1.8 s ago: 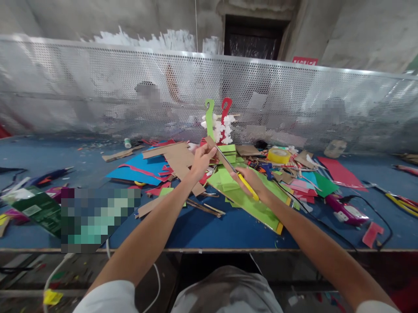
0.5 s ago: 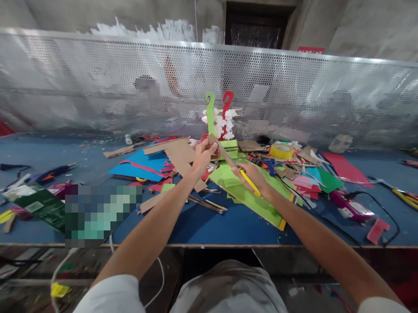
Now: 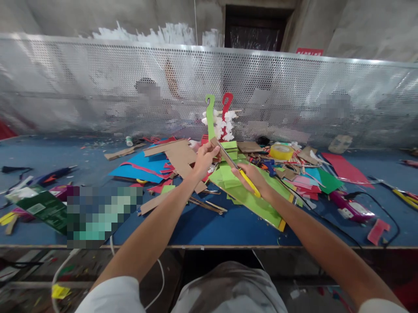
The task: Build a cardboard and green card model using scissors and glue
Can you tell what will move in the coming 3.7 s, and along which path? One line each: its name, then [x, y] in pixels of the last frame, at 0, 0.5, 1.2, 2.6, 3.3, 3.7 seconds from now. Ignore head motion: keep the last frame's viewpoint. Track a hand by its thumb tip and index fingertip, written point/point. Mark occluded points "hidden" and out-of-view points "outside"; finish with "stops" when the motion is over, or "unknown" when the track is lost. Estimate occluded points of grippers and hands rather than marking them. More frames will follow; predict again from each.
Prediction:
yellow and red handled scissors: [240, 171] [242, 172] [239, 172] [243, 169] [261, 185] [262, 186]
narrow brown cardboard strip: [222, 151] [222, 152] [222, 154] [225, 154] [231, 157] [234, 157]
right hand: [229, 168]/[240, 176] [231, 170]/[241, 176] [229, 168]/[238, 176] [232, 165]/[240, 173] [254, 179]/[260, 179] [249, 160]/[250, 162]

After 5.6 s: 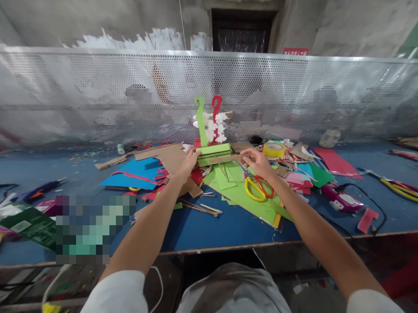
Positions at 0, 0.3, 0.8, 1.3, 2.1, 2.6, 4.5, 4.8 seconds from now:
left hand: [202, 151]/[200, 149] [205, 158]/[200, 150] [213, 165]/[207, 147] [213, 166]/[207, 146] [208, 165]/[208, 151] [207, 169]/[209, 153] unknown

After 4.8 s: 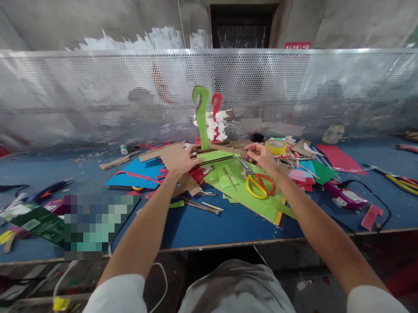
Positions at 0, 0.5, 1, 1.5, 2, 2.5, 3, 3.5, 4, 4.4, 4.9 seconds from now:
narrow brown cardboard strip: [229, 150] [228, 168] [224, 175] [231, 174] [230, 174] [229, 172] [230, 172] [231, 173] [235, 176] [237, 168] [234, 165]
green card model with hooked upright: [213, 156] [198, 153] [199, 153] [202, 154] [199, 154] [196, 153] [189, 153] stops
notched light green card piece: [228, 177] [228, 177] [228, 177] [228, 177] [228, 177] [228, 177] [228, 177] [225, 175] [226, 173] [225, 167] [223, 160]
left hand: [205, 159]/[201, 146] [190, 153]/[184, 147] [193, 151]/[181, 140] [194, 152]/[189, 136] [188, 146]/[183, 146] [193, 151]/[185, 145] [200, 152]/[200, 147] [221, 172]/[220, 163] [220, 168]/[220, 160] [216, 156]/[214, 148] [215, 147]/[209, 136]
right hand: [247, 153]/[247, 150] [242, 168]/[239, 164] [226, 183]/[224, 180] [232, 181]/[232, 180] [227, 182]/[226, 178] [228, 182]/[227, 179] [228, 181]/[228, 180] [231, 182]/[230, 181] [232, 179]/[231, 178] [233, 167]/[233, 159] [230, 162]/[231, 162]

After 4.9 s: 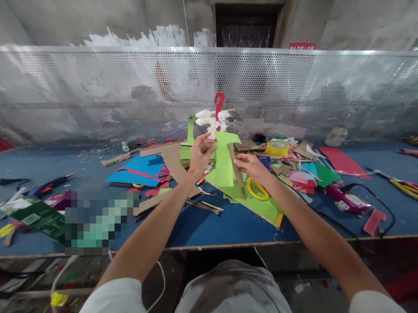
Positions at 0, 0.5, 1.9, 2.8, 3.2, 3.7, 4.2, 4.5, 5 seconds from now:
narrow brown cardboard strip: [236, 165] [234, 164] [233, 161] [222, 170] [222, 170] [221, 175] [224, 178] stops
notched light green card piece: [225, 160] [228, 164] [222, 165] [218, 177] [216, 178] [215, 182] [217, 184] [218, 179] [221, 167]
left hand: [216, 146]/[210, 136] [220, 148]/[214, 140] [225, 150]/[221, 146] [213, 168]/[215, 164] [208, 167]/[208, 165] [220, 173]/[222, 171] [211, 177]/[218, 177] [213, 176]/[219, 175] [210, 179]/[213, 179]
right hand: [232, 162]/[233, 162] [231, 161]/[235, 159] [231, 164]/[227, 155] [229, 174]/[221, 170] [229, 175]/[224, 172] [230, 178]/[225, 175] [233, 179]/[228, 178] [235, 177]/[232, 178] [233, 178]/[232, 179]

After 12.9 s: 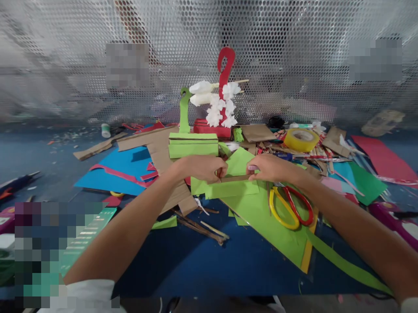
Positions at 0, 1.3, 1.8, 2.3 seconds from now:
left hand: [215, 181]/[220, 179] [212, 182]/[217, 185] stops

